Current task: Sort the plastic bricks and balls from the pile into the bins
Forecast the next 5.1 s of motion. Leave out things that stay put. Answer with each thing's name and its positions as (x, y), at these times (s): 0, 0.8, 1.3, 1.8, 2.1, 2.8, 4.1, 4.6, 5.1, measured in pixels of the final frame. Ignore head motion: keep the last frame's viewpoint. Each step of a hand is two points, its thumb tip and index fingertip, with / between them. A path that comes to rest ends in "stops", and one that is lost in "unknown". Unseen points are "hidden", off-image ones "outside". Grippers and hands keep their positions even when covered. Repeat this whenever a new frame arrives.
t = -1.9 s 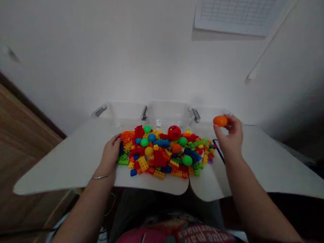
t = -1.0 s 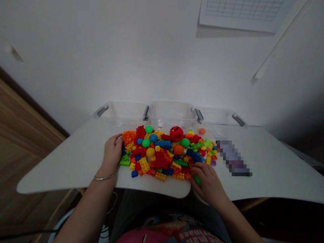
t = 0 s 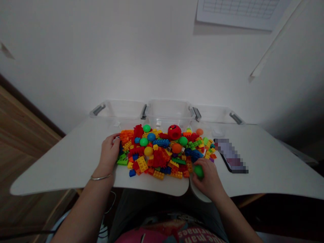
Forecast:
green plastic ball: (198, 171) (226, 108) (209, 122) (214, 134) stops
orange plastic ball: (176, 148) (176, 148) (176, 148) (176, 148) (176, 148) (178, 148) (185, 145) (196, 136) (214, 115)
left hand: (118, 138)/(121, 135) (117, 138)/(121, 135) (118, 139)/(121, 135) (118, 138)/(121, 135) (118, 138)/(122, 135) (120, 139)/(121, 134) (172, 172)/(176, 156) (171, 172)/(174, 157) (170, 171)/(172, 154)
right hand: (196, 172)/(194, 165) (222, 108)/(231, 101) (207, 119)/(211, 115) (211, 124)/(214, 117) (185, 149)/(184, 140) (180, 153)/(178, 145) (183, 150)/(186, 141) (194, 140)/(199, 132) (210, 114)/(214, 113)

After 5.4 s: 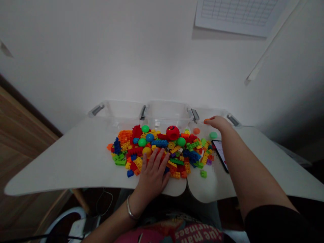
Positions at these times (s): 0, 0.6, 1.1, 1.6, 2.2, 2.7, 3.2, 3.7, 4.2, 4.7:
orange plastic ball: (207, 122) (208, 127) (210, 134) stops
green plastic ball: (181, 142) (181, 142) (181, 141) (182, 141) (181, 141) (185, 139) (211, 119) (202, 134) stops
left hand: (168, 171)/(170, 154) (169, 172)/(170, 155) (171, 173)/(170, 155) (166, 171)/(165, 154) (140, 160)/(136, 147) (139, 157)/(136, 144) stops
right hand: (204, 122)/(207, 122) (191, 132)/(190, 129) (179, 147)/(182, 137) (181, 145)/(183, 137) (180, 146)/(183, 137) (183, 143)/(186, 135) (207, 119)/(211, 119) (211, 114)/(212, 111) (171, 136)/(173, 126) (166, 136)/(178, 127)

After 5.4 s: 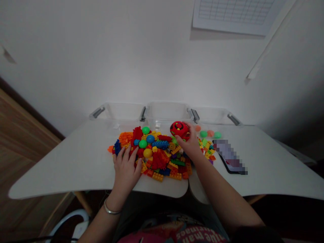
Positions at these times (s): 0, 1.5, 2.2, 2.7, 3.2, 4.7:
large red patterned ball: (180, 130) (204, 126) stops
blue plastic ball: (150, 139) (150, 139) (150, 139) (149, 139) (151, 135) (219, 130)
right hand: (176, 135)/(182, 123) (204, 117)/(206, 117) (156, 137)/(154, 129) (149, 143)/(148, 136) (150, 138)/(149, 130) (217, 116)/(219, 112)

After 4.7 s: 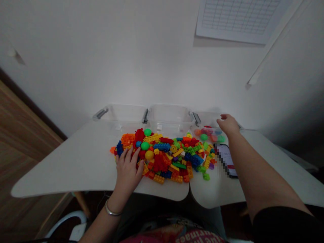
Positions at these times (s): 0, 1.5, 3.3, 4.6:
green plastic ball: (145, 146) (145, 145) hidden (217, 133)
left hand: (141, 160)/(139, 149) (140, 159)/(133, 148) stops
right hand: (218, 120)/(220, 116) (143, 148)/(146, 143) unknown

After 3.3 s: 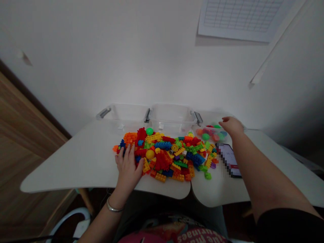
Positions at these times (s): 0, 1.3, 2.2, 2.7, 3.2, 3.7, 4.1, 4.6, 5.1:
green plastic ball: (149, 132) (148, 133) (156, 126) (219, 111) (206, 124) (203, 126) stops

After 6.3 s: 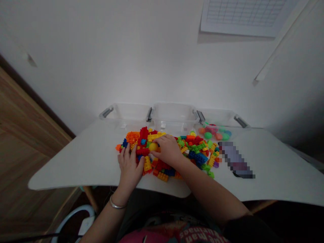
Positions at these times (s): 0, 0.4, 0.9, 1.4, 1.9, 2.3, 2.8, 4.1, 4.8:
yellow plastic ball: (153, 147) (185, 131) (221, 118) (208, 124) (203, 134) stops
long light blue brick: (165, 144) (165, 144) (165, 144) (165, 144) (165, 144) (165, 144) (165, 144) (165, 144) (177, 144)
right hand: (151, 151)/(154, 143) (183, 135)/(187, 126) (218, 119)/(222, 116) (211, 124)/(215, 124) (215, 121)/(218, 115) (202, 144)/(203, 138) (201, 149)/(201, 141) (169, 148)/(170, 142) (184, 152)/(186, 145)

